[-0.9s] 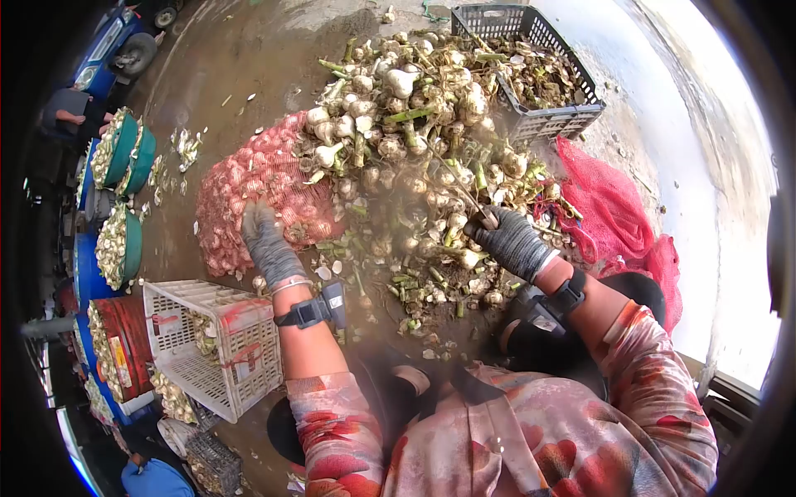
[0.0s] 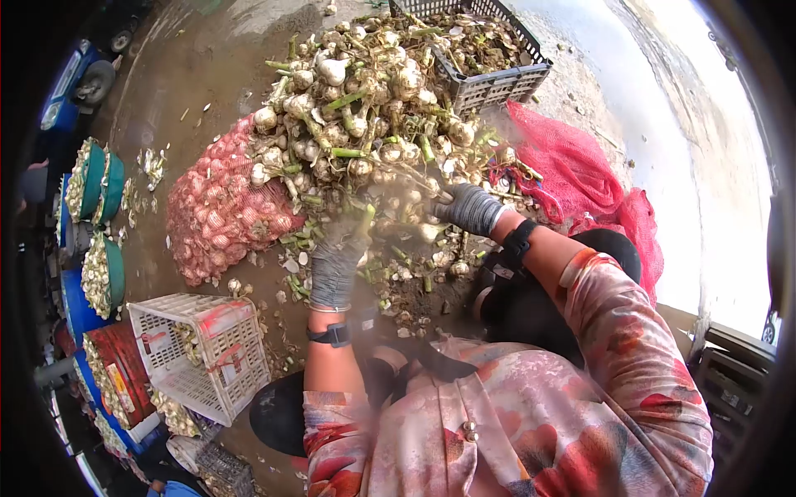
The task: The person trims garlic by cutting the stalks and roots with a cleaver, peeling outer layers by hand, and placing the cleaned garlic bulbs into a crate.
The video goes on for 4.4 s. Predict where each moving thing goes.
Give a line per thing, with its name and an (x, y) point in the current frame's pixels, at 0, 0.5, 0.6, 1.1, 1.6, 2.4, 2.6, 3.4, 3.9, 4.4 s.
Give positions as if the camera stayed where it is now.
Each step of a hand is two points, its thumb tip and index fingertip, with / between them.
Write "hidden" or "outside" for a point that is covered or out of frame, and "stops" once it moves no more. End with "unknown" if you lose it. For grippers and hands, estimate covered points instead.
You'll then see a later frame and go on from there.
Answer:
steel cleaver: (413, 180) (390, 167) (393, 181) (362, 274) (391, 151) (366, 163) (343, 242) (359, 178) (363, 223) (376, 166)
garlic bulb: hidden hidden hidden hidden hidden (305, 174) (335, 213) (376, 244) (358, 243) hidden
left hand: (363, 236)/(362, 224) (394, 238)/(369, 207) (388, 237)/(370, 212) (379, 261)/(364, 242) (182, 300)/(187, 281) (322, 172)/(304, 162) (343, 232)/(335, 215) (409, 244)/(366, 211) (364, 247)/(357, 233) (236, 192)/(225, 183)
right hand: (423, 208)/(442, 209) (392, 217)/(398, 227) (400, 224)/(410, 214) (422, 259)/(410, 248) (415, 193)/(427, 186) (409, 192)/(417, 179) (409, 238)/(402, 222) (375, 251)/(382, 233) (409, 243)/(419, 228) (401, 203)/(413, 196)

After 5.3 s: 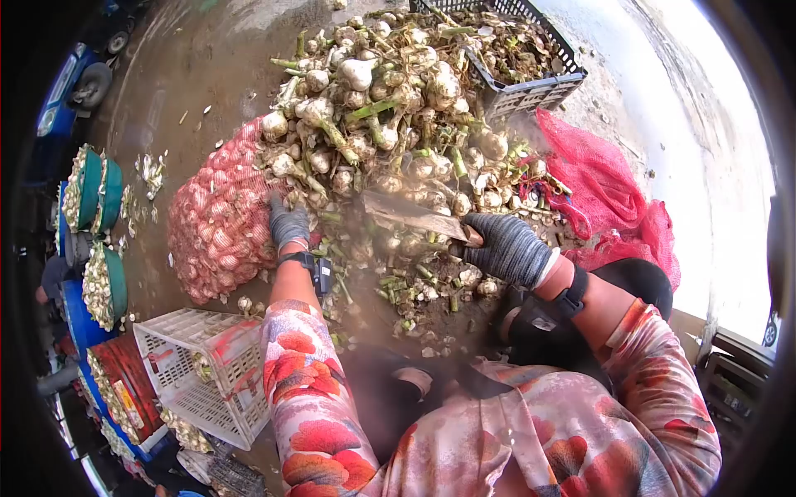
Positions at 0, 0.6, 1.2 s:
steel cleaver: (414, 216) (429, 212) (439, 193)
garlic bulb: hidden (416, 242) (400, 259)
left hand: (297, 200)/(284, 192) (432, 239)/(428, 227) (439, 286)/(423, 256)
right hand: (453, 252)/(463, 233) (469, 234)/(476, 225) (446, 271)/(458, 276)

